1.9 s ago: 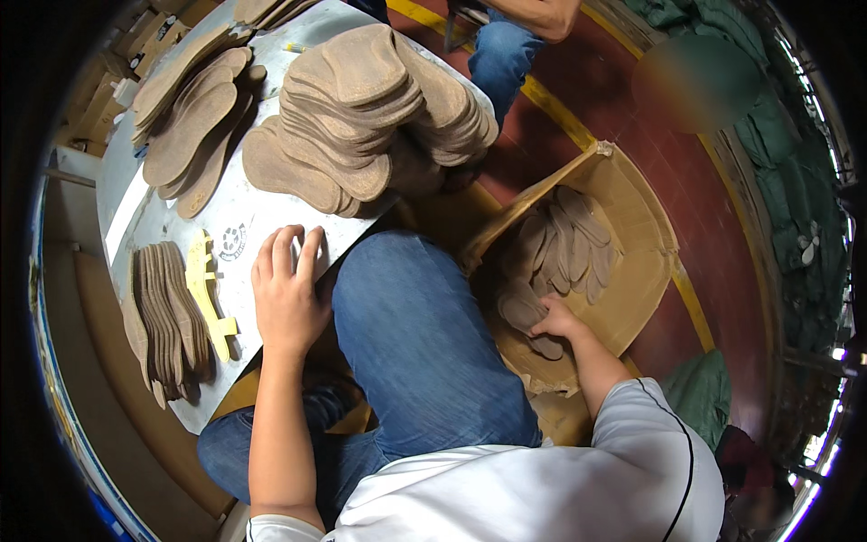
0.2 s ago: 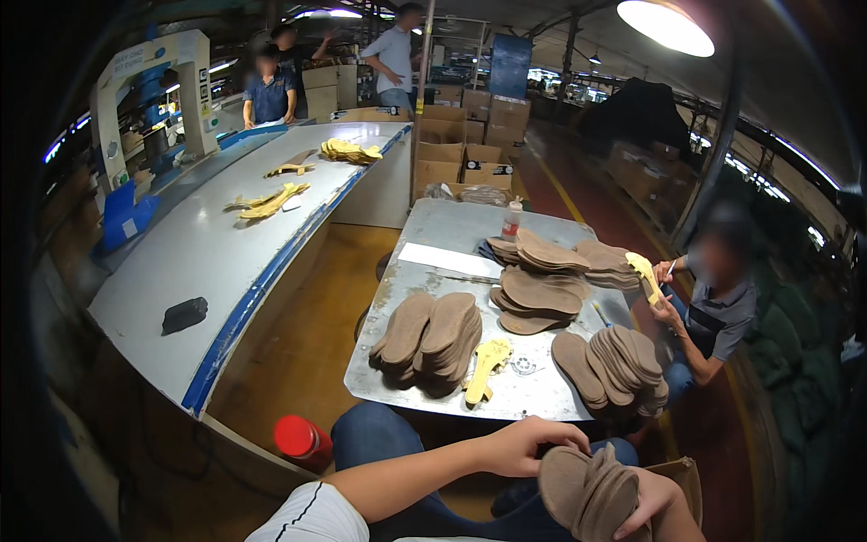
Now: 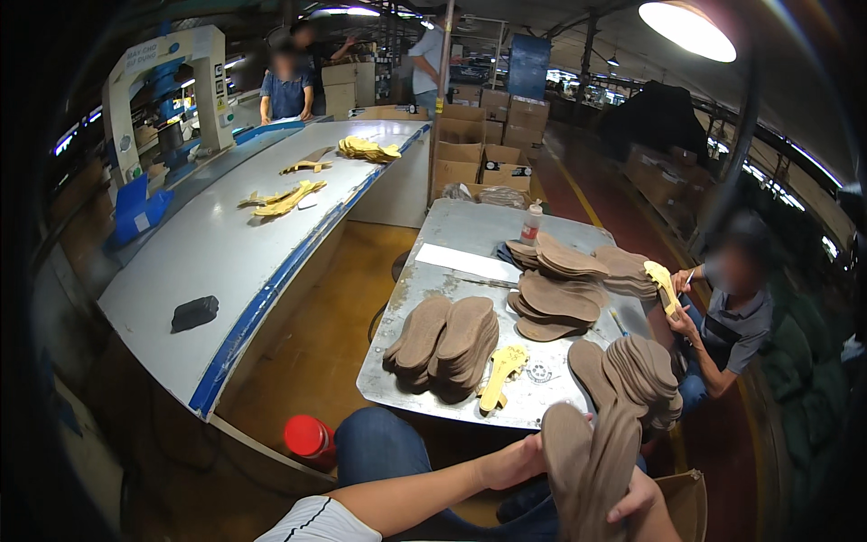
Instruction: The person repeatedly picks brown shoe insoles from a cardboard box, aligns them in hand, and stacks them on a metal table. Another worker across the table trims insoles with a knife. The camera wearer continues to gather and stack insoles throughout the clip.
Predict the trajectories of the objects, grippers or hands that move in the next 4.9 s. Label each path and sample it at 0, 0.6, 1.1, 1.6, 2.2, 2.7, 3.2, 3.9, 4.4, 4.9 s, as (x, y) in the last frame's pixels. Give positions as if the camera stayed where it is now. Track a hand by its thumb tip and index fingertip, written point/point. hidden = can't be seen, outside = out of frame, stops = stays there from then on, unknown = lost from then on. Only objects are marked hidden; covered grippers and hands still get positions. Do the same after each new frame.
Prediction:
bunch of brown insoles: (591, 470) (517, 413) (500, 389) (485, 386) (487, 394) (482, 385) (483, 384) (491, 393) (499, 396) (497, 408)
thin stack of brown insoles: hidden hidden hidden (534, 350) (517, 367) (582, 374) (558, 378) (559, 378) (568, 366) (568, 366)
left hand: (545, 436)/(582, 425) (491, 391)/(534, 390) (494, 391)/(514, 382) (465, 373)/(500, 365) unknown
right hand: (604, 512)/(578, 464) (516, 414)/(556, 368) (496, 431)/(527, 366) (531, 409)/(541, 363) (514, 425)/(530, 365) (571, 399)/(595, 370) (552, 401)/(577, 381) (553, 410)/(573, 381) (506, 424)/(531, 389) (538, 407)/(545, 380)

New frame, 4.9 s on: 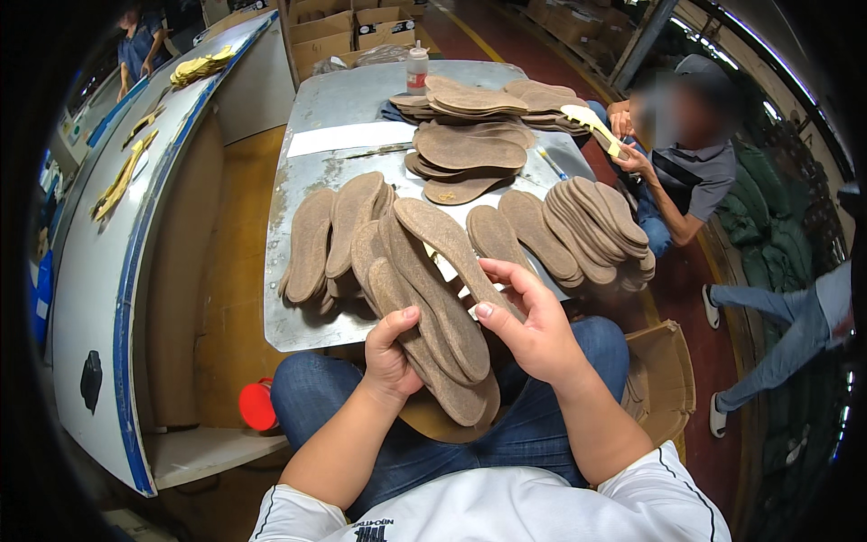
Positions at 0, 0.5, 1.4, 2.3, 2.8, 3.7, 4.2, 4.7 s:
bunch of brown insoles: (425, 318) (449, 348) (463, 370) (437, 330) (451, 361) (446, 346) stops
brown shoe insole: hidden hidden (504, 333) (501, 245) (512, 246) stops
brown shoe insole: hidden hidden hidden (445, 303) (475, 342) (658, 199) (616, 212) (643, 171)
left hand: (411, 308)/(439, 277) (412, 318)/(492, 315) (446, 346)/(512, 332) (415, 300)/(461, 284) (445, 322)/(496, 313) (434, 302)/(461, 302) stops
right hand: (477, 309)/(477, 264) (520, 320)/(474, 279) (507, 365)/(516, 285) (516, 291)/(535, 253) (499, 297)/(465, 274) (647, 208)/(657, 197) (623, 221)/(630, 211) (662, 201)/(659, 191)

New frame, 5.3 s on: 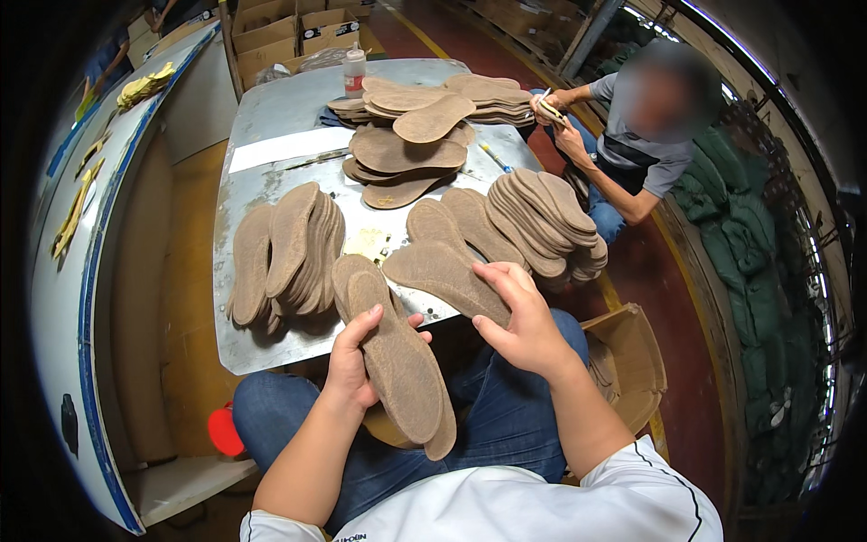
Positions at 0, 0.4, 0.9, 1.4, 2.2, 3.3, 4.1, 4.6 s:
bunch of brown insoles: (396, 355) (379, 347) (378, 348) (377, 349) (401, 357) (460, 355) (437, 370) (414, 336)
brown shoe insole: (446, 279) (424, 292) (415, 293) (414, 296) (409, 291) (409, 291) (409, 291) hidden
left hand: (374, 307)/(396, 304) (353, 297)/(380, 296) (349, 296)/(377, 294) (352, 298)/(378, 297) (373, 308)/(426, 317) (434, 367)/(464, 347) (399, 321)/(462, 336) (381, 309)/(430, 301)
right hand: (480, 319)/(478, 269) (431, 334)/(449, 296) (422, 343)/(439, 301) (434, 332)/(453, 299) (465, 361)/(454, 290) (494, 344)/(497, 300) (470, 356)/(457, 319) (429, 377)/(459, 298)

